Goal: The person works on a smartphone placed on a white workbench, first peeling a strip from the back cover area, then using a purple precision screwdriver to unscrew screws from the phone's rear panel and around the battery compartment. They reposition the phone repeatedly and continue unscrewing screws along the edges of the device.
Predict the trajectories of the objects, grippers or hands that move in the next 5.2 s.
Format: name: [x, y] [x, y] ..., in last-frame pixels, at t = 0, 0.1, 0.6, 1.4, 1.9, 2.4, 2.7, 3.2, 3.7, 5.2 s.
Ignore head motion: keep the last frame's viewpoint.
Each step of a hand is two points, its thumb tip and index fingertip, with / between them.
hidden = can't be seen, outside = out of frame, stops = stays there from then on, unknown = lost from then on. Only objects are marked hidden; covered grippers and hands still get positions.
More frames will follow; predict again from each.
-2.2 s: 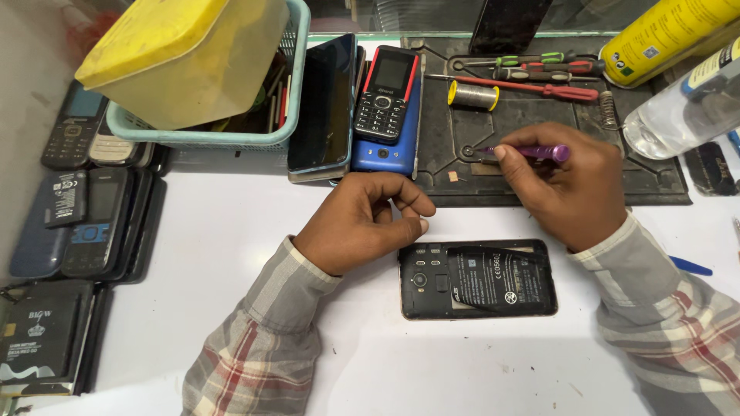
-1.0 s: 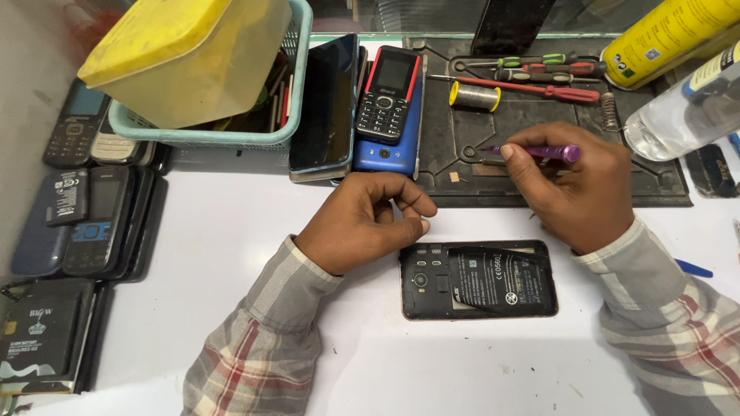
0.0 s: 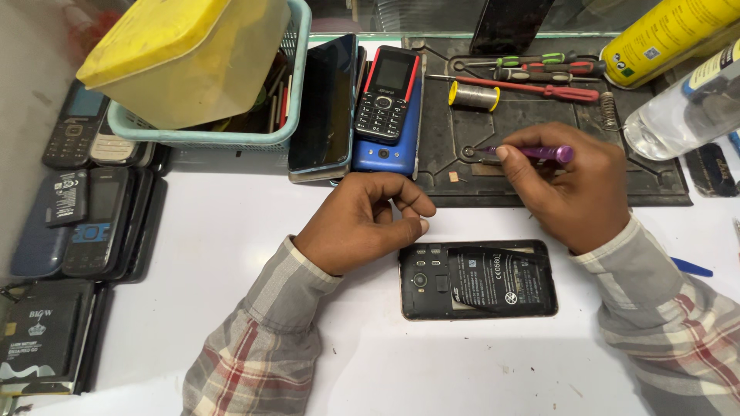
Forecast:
purple precision screwdriver: [533, 151] [528, 153] [532, 151] [544, 124] [505, 134] [511, 134] [509, 137] [513, 143] [499, 156] [525, 142]
red and black keypad phone: [387, 95] [387, 95] [387, 95] [387, 95] [387, 95] [387, 95] [392, 95] [399, 85] [402, 76] [402, 93]
blue LG phone: [386, 141] [386, 141] [386, 141] [386, 141] [386, 141] [386, 141] [382, 141] [432, 94] [381, 127] [390, 138]
left hand: [423, 228]/[427, 217] [421, 230]/[427, 218] [425, 229]/[428, 217] [417, 217]/[420, 200] [430, 164]/[439, 150] [422, 167]/[430, 158] [423, 172]/[423, 168] [412, 165]/[422, 157] [425, 174]/[428, 169] [431, 172]/[431, 172]
right hand: [503, 150]/[508, 143] [500, 152]/[505, 145] [502, 150]/[507, 141] [527, 121]/[520, 135] [489, 131]/[487, 136] [495, 129]/[492, 135] [492, 134]/[492, 138] [492, 140]/[493, 148] [475, 156]/[477, 159] [505, 137]/[507, 144]

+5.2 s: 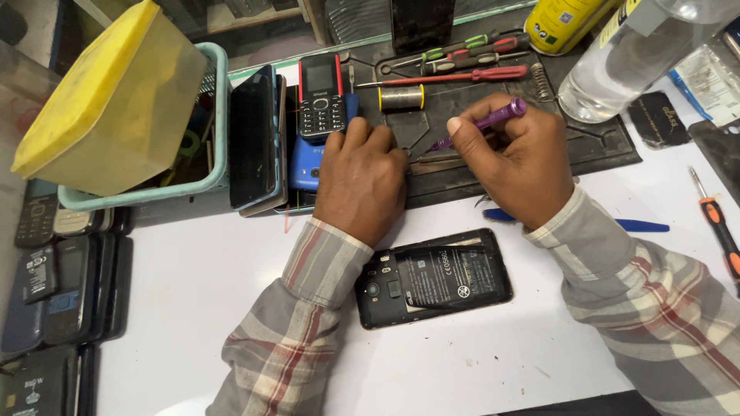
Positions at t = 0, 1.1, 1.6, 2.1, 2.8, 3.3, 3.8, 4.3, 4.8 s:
purple precision screwdriver: [476, 126] [480, 192] [495, 185] [565, 235] [554, 248] [555, 251] [663, 196] [596, 229] [597, 230]
black smartphone with exposed battery: [434, 278] [434, 278] [434, 278] [447, 279] stops
left hand: [395, 172]/[396, 172] [434, 183]/[439, 188] [459, 183]/[462, 180] [471, 241]/[451, 231] [476, 247]/[456, 240] [478, 246]/[456, 240] [473, 247]/[450, 237] [462, 249]/[442, 239] [462, 250]/[442, 238]
right hand: [454, 125]/[460, 131] [450, 197]/[442, 184] [473, 184]/[477, 181] [559, 242]/[556, 235] [555, 262]/[545, 244] [558, 260]/[546, 248] [636, 193]/[601, 186] [557, 243]/[558, 223] [556, 246]/[560, 225]

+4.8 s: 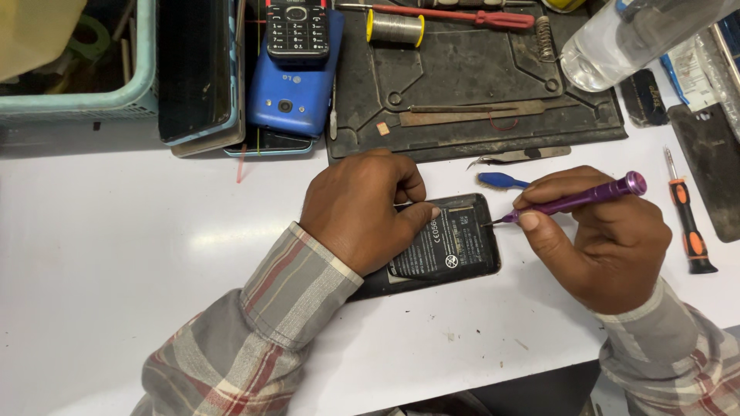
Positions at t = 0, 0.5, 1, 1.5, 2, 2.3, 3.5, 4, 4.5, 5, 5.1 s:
purple precision screwdriver: [569, 202] [565, 200] [562, 218] [548, 200] [531, 189] [532, 188] [528, 182] [529, 188] [527, 188] [536, 187] [534, 185]
black smartphone with exposed battery: [422, 247] [423, 245] [437, 253] [409, 236] stops
left hand: [430, 216]/[409, 202] [431, 214]/[410, 203] [454, 223]/[461, 202] [493, 222]/[494, 208] [494, 220]/[491, 205] [494, 220]/[492, 199] [497, 213]/[499, 190] [496, 218]/[501, 192] [495, 216]/[491, 201] [493, 216]/[496, 198] [493, 217]/[498, 199]
right hand: [526, 216]/[533, 195] [523, 214]/[530, 196] [489, 209]/[551, 236] [521, 218]/[531, 170] [520, 199]/[561, 186] [524, 208]/[518, 179] [530, 193]/[529, 163] [527, 202]/[522, 165] [519, 208]/[521, 164] [516, 196]/[533, 180] [513, 195]/[533, 179]

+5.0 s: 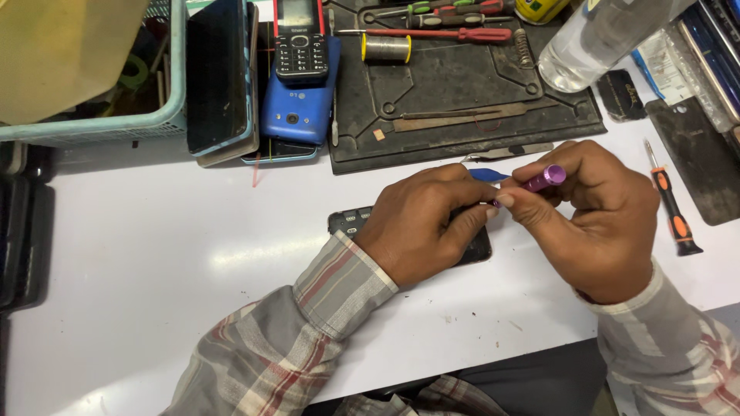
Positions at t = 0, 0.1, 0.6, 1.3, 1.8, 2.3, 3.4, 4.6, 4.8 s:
purple precision screwdriver: [526, 187] [524, 186] [550, 98] [464, 93] [465, 95] [464, 60] [443, 66] [449, 63] [441, 68]
black smartphone with exposed battery: [410, 236] [411, 235] [422, 241] [420, 252] stops
left hand: [488, 216]/[491, 200] [488, 218]/[493, 201] [439, 207]/[435, 192] [381, 188]/[378, 176] [380, 189]/[377, 176] [384, 184]/[381, 170] stops
right hand: [508, 196]/[523, 181] [505, 196]/[523, 180] [530, 108]/[521, 104] [451, 98]/[446, 91] [455, 98]/[450, 93] [447, 64]/[443, 66] [436, 54]/[431, 69] [438, 53]/[429, 65] [432, 62]/[425, 70]

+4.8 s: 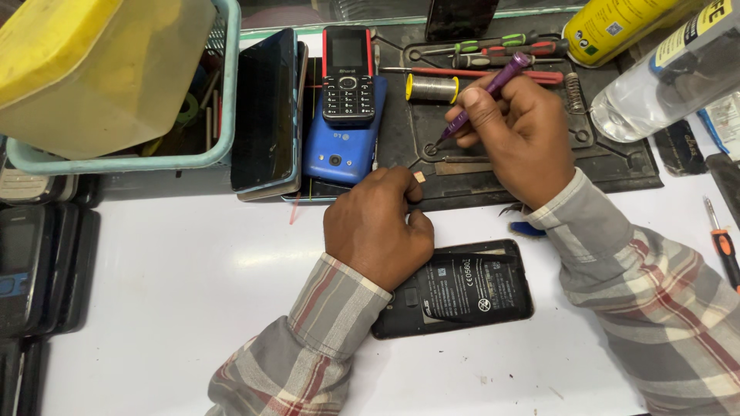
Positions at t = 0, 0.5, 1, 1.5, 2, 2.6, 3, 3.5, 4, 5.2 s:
purple precision screwdriver: [481, 99] [496, 92] [484, 99] [489, 97] [485, 99] [482, 103] [488, 99] [502, 88] [452, 160] [466, 141]
right hand: [472, 94]/[464, 99] [488, 83]/[476, 93] [474, 95]/[464, 98] [478, 92]/[468, 97] [476, 94]/[467, 98] [472, 98]/[463, 101] [477, 94]/[466, 99] [481, 88]/[472, 95] [456, 168]/[442, 145] [463, 161]/[451, 143]

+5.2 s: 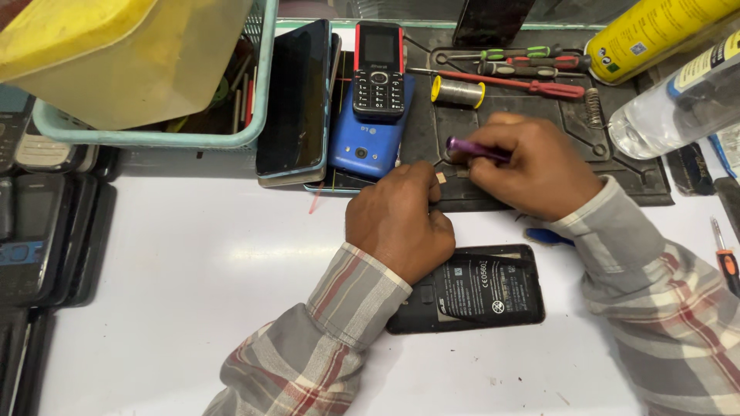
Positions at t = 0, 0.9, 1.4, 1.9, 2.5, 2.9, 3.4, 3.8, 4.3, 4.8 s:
purple precision screwdriver: [479, 149] [490, 147] [493, 145] [505, 156] [504, 159] [484, 138] [587, 219] [528, 266] [448, 229] [440, 226]
left hand: [428, 214]/[429, 197] [429, 215]/[430, 196] [430, 217]/[431, 200] [431, 227]/[431, 205] [430, 238]/[431, 216] [431, 221]/[430, 201] [448, 173]/[440, 162] [394, 249]/[402, 226] [404, 279]/[390, 227] [408, 270]/[401, 219]
right hand: [475, 169]/[463, 150] [485, 166]/[474, 145] [489, 160]/[480, 141] [504, 171]/[496, 154] [495, 173]/[493, 153] [490, 146]/[494, 134] [570, 229]/[573, 218] [514, 284]/[510, 273] [444, 253]/[439, 234] [440, 245]/[431, 224]

